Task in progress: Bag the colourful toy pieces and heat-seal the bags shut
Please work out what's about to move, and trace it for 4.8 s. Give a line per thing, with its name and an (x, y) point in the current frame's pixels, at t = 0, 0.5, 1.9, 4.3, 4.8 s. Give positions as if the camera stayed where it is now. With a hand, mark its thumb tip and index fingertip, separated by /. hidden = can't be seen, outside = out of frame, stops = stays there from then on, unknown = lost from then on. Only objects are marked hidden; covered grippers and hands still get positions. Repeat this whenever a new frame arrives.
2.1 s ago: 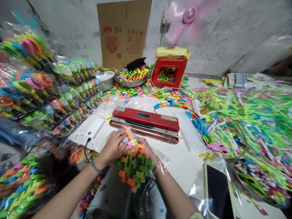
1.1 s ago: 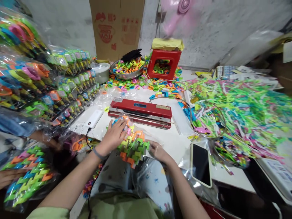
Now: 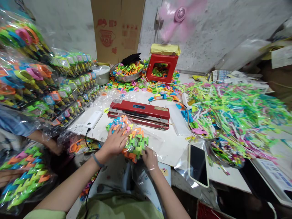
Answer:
clear bag of colourful toy watches: (129, 139) (129, 136) (123, 183) (129, 148) (131, 149)
left hand: (127, 138)/(133, 131) (115, 124)/(114, 119) (129, 145)/(138, 140) (117, 114)/(119, 116) (119, 116)/(120, 119)
right hand: (143, 149)/(141, 151) (154, 145)/(152, 143) (136, 176)/(145, 173) unknown

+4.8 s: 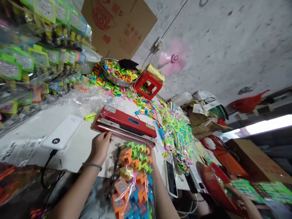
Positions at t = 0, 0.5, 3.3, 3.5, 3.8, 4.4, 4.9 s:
clear bag of colourful toy watches: (133, 181) (132, 173) (122, 170) (122, 168) (132, 169) (127, 193) hidden
left hand: (112, 131)/(112, 134) (118, 131)/(116, 134) unknown

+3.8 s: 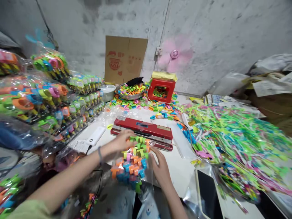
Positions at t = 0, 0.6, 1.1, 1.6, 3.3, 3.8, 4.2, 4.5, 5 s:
clear bag of colourful toy watches: (132, 162) (115, 168) outside hidden outside outside outside outside hidden
clear bag of colourful toy watches: hidden hidden hidden hidden outside outside outside outside (101, 180)
left hand: (135, 138)/(135, 133) (109, 155)/(113, 156) outside unknown
right hand: (150, 152)/(149, 147) (149, 174)/(147, 171) (100, 193)/(96, 197) (93, 195)/(92, 199) (43, 210)/(44, 217) unknown

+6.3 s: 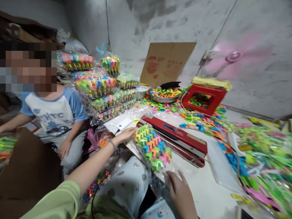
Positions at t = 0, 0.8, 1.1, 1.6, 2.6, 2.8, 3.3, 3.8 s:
clear bag of colourful toy watches: (153, 148) (151, 146) (150, 147) (150, 145) (150, 144) (150, 144) (149, 142) (148, 140)
left hand: (139, 129)/(141, 129) (150, 128)/(149, 126) (149, 131)/(148, 127) (167, 158)/(170, 151) (168, 159)/(171, 152) (167, 159)/(171, 153) (169, 158)/(173, 150) (168, 158)/(172, 149)
right hand: (169, 179)/(164, 173) (163, 164)/(161, 156) (162, 163)/(159, 165) (164, 163)/(161, 156) (163, 164)/(161, 156) (163, 163)/(161, 156) (160, 166)/(159, 162) (162, 162)/(158, 161)

